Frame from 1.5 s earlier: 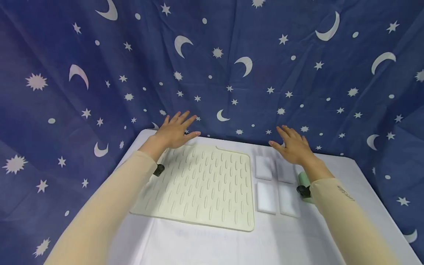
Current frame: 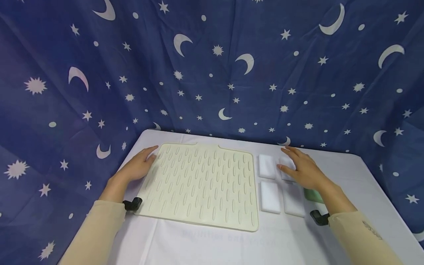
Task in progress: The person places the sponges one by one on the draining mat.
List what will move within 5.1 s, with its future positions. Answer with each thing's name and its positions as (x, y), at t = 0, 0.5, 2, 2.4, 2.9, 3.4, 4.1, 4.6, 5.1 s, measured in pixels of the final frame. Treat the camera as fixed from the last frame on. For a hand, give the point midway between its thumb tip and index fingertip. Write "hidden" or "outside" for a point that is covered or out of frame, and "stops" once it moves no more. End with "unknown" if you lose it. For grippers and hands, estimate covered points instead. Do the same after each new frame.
white sponge: (270, 197) (270, 197) (270, 197) (270, 197) (269, 195) (269, 195) (270, 194) (266, 187) (258, 177)
left hand: (155, 152) (152, 160) (153, 166) stops
right hand: (278, 157) (273, 175) (267, 194) (266, 194) (267, 195) (267, 197) (267, 194) (264, 187) (257, 179)

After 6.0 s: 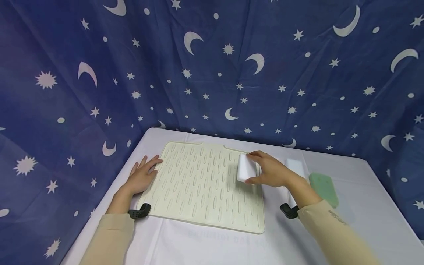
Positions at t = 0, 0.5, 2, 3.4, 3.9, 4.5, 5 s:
white sponge: (247, 168) (234, 165) (193, 166) stops
right hand: (245, 168) (232, 165) (191, 167) (200, 164) (212, 165) (232, 170) (253, 175)

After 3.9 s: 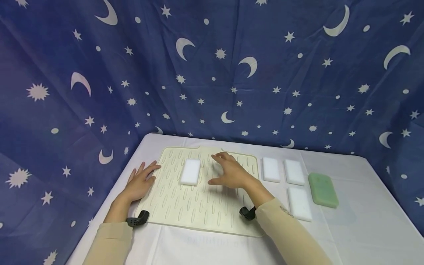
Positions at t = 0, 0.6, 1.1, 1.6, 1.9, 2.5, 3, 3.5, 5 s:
white sponge: (299, 204) (299, 204) (299, 204) (299, 204) (299, 204) (299, 204) (298, 201) (297, 200) (261, 181)
right hand: (209, 169) (228, 173) (250, 178) (268, 178) (279, 181) (289, 197) (289, 202) (288, 201) (255, 182)

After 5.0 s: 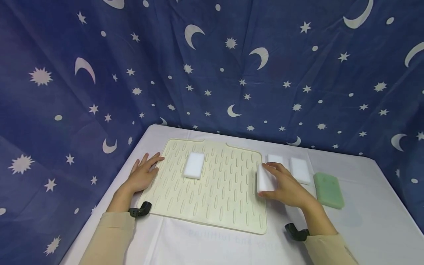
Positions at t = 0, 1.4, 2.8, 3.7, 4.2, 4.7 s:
white sponge: (267, 179) (230, 166) (218, 167) stops
right hand: (260, 179) (222, 165) (211, 166) (216, 165) (226, 165) (239, 164)

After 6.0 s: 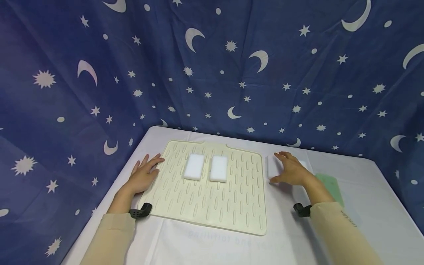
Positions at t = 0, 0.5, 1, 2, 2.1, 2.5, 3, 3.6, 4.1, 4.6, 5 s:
white sponge: (275, 168) (275, 167) (275, 167) (275, 167) (274, 168) (268, 168) (261, 169) (250, 169) (246, 169) stops
right hand: (272, 167) (275, 168) (274, 168) (272, 169) (271, 169) (266, 170) (258, 170) (247, 170) (243, 170) stops

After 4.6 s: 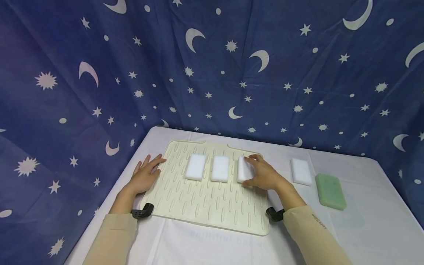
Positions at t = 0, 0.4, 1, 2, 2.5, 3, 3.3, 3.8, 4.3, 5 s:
white sponge: (301, 172) (301, 172) (301, 172) (301, 172) (301, 172) (301, 172) (299, 170) (297, 171) (286, 175) (269, 178)
right hand: (243, 171) (242, 172) (243, 171) (267, 166) (281, 169) (292, 171) (294, 171) (292, 171) (282, 174) (264, 178)

